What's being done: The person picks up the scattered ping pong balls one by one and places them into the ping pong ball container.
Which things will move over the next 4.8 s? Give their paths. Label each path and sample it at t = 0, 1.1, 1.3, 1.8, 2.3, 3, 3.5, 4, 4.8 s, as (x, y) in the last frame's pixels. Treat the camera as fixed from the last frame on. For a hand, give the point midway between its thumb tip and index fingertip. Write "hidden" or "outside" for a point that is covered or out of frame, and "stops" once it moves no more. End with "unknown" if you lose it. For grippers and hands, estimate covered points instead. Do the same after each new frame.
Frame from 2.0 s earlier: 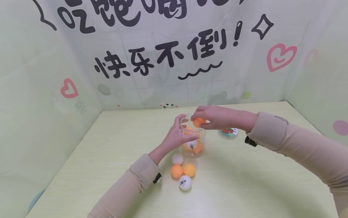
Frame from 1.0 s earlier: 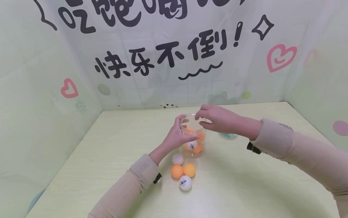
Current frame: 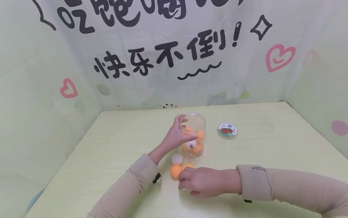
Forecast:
white ping pong ball with logo: (184, 184) (195, 184) (197, 175) (202, 142) (197, 124) (191, 134) stops
yellow-orange ping pong ball: (189, 168) (189, 168) (189, 168) (189, 168) (189, 168) (189, 168) (189, 168) (189, 168) (195, 182)
right hand: (183, 188) (190, 184) (193, 175) (196, 143) (191, 127) (190, 124) (192, 123) (192, 150) (192, 183)

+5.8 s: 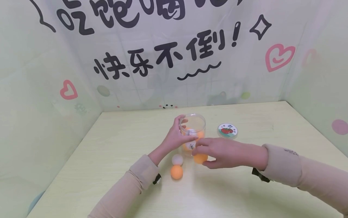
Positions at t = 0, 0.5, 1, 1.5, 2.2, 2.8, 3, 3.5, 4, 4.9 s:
yellow-orange ping pong ball: (201, 156) (203, 125) (198, 118) (197, 119) (194, 126) stops
left hand: (186, 126) (186, 125) (186, 125) (186, 125) (186, 125) (186, 125) (186, 125) (186, 126) (186, 125) (173, 158)
right hand: (195, 159) (195, 128) (190, 118) (190, 121) (192, 122) (196, 121) (196, 122) (193, 127) stops

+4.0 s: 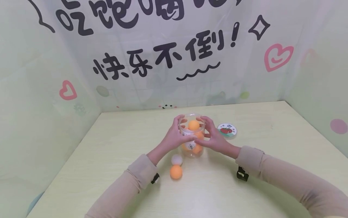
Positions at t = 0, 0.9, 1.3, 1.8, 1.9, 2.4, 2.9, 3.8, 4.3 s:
plain white ping pong ball: (177, 160) (174, 159) (171, 157) (169, 146) (168, 143) (168, 131) (168, 122) (179, 115) (182, 118)
left hand: (185, 126) (172, 159) (170, 157) (167, 145) (167, 142) (167, 130) (167, 121) (177, 115) (181, 117)

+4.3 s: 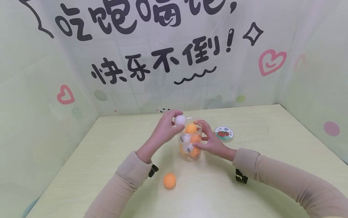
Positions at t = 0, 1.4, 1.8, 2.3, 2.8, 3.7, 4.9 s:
orange ping pong ball: (170, 181) (170, 181) (174, 178) (175, 177) (175, 168) (179, 144) (191, 120)
left hand: (178, 120) (171, 174) (168, 183) (169, 180) (170, 169) (174, 147) (186, 121)

